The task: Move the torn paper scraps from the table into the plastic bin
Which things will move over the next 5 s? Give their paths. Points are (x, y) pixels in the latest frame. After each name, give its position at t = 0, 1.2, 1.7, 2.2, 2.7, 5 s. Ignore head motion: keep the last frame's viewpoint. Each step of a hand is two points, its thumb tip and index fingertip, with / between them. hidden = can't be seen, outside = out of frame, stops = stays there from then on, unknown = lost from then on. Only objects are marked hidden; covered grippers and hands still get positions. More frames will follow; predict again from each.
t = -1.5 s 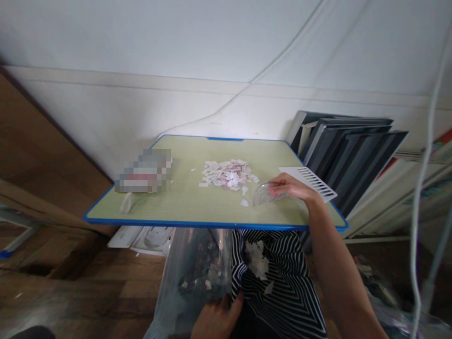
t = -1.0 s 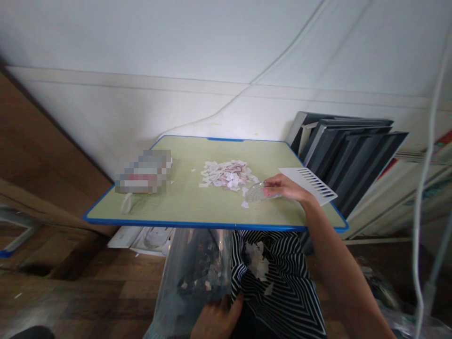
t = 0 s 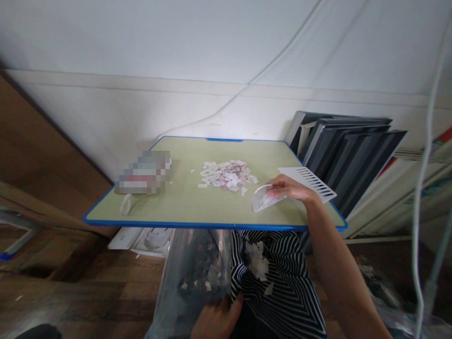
clear plastic protractor: (264, 198) (265, 199) (267, 207) (270, 193) (270, 210) (255, 181)
right hand: (268, 195)/(275, 199) (268, 195)/(274, 199) (271, 204)/(281, 204) (274, 193)/(280, 201) (277, 209)/(286, 215) (261, 186)/(265, 195)

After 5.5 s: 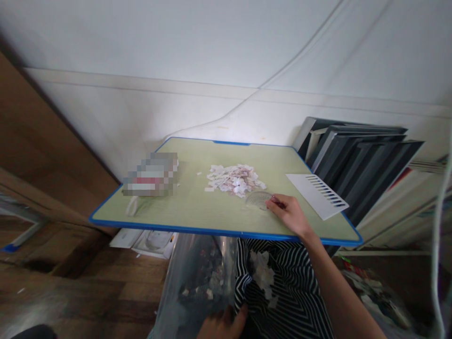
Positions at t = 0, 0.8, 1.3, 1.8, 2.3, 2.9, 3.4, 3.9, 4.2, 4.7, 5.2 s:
clear plastic protractor: (259, 200) (256, 198) (261, 204) (220, 208) (213, 218) (213, 218) (182, 175) (206, 186) (244, 196) (262, 199) (228, 188)
right hand: (267, 200)/(274, 210) (263, 202)/(272, 212) (266, 207)/(275, 220) (227, 212)/(234, 221) (223, 218)/(229, 225) (222, 220)/(231, 229) (188, 177)/(193, 182) (213, 187)/(217, 191) (250, 198)/(256, 205) (270, 201)/(278, 209) (234, 190)/(240, 195)

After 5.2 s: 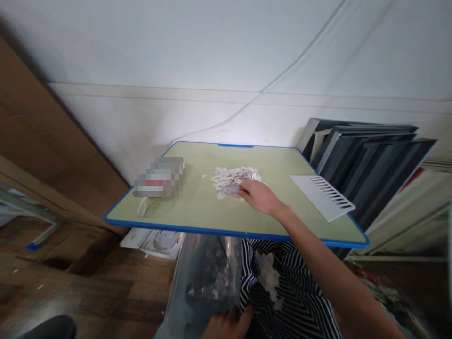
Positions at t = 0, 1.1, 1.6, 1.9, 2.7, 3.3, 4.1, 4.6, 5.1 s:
clear plastic protractor: (232, 189) (276, 212) (287, 228) (291, 224) (256, 201) (257, 201) (285, 218) (290, 227) (283, 210)
left hand: (235, 329)/(250, 307) (232, 331)/(251, 307) (230, 328)/(251, 307) (228, 328)/(251, 307) (232, 337)/(252, 310) (234, 335)/(251, 307) (231, 337)/(251, 308) (231, 338)/(250, 307) (229, 334)/(251, 307)
right hand: (238, 191)/(244, 196) (283, 211)/(291, 219) (290, 227)/(297, 233) (294, 219)/(303, 228) (263, 204)/(273, 212) (264, 202)/(274, 211) (291, 218)/(307, 226) (296, 225)/(307, 231) (292, 213)/(300, 224)

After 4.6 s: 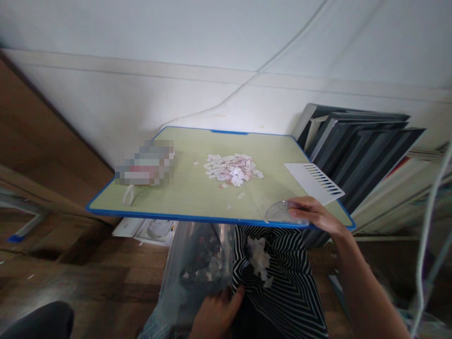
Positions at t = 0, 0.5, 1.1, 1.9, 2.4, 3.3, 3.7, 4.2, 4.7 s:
clear plastic protractor: (282, 213) (276, 197) (230, 200) (234, 183) (235, 186) (291, 217) (280, 212) (283, 212) (237, 181)
left hand: (223, 315)/(242, 287) (222, 311)/(242, 287) (224, 308)/(242, 288) (226, 306)/(243, 288) (225, 305)/(244, 288) (227, 310)/(243, 287) (226, 311)/(243, 287) (223, 307)/(242, 288) (224, 307)/(243, 288)
right hand: (288, 211)/(299, 217) (285, 199)/(293, 210) (238, 200)/(247, 209) (240, 185)/(246, 195) (243, 188)/(250, 197) (296, 216)/(301, 222) (288, 211)/(299, 220) (292, 213)/(303, 222) (244, 185)/(251, 192)

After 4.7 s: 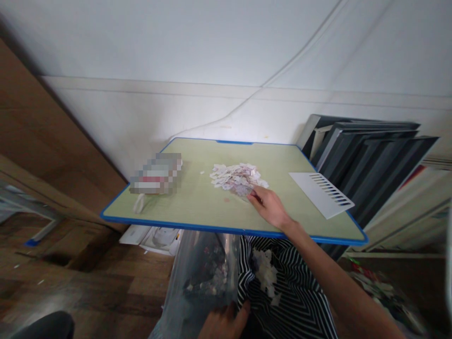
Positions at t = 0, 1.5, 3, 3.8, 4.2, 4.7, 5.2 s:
clear plastic protractor: (242, 190) (233, 203) (270, 175) (262, 191) (261, 190) (260, 191) (245, 202)
right hand: (249, 194)/(256, 201) (243, 204)/(249, 209) (275, 177)/(274, 185) (268, 189)/(274, 196) (268, 190)/(275, 196) (267, 191)/(274, 198) (253, 204)/(263, 212)

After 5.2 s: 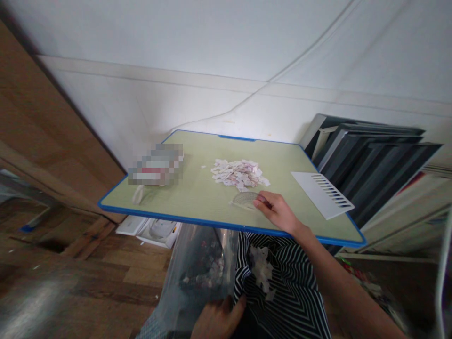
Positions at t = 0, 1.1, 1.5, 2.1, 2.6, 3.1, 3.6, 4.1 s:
clear plastic protractor: (246, 200) (225, 206) (222, 216) (270, 179) (263, 183) (262, 179) (256, 184) (261, 183)
right hand: (254, 201)/(263, 210) (234, 207)/(237, 213) (231, 216)/(234, 219) (275, 177)/(274, 185) (269, 181)/(270, 188) stops

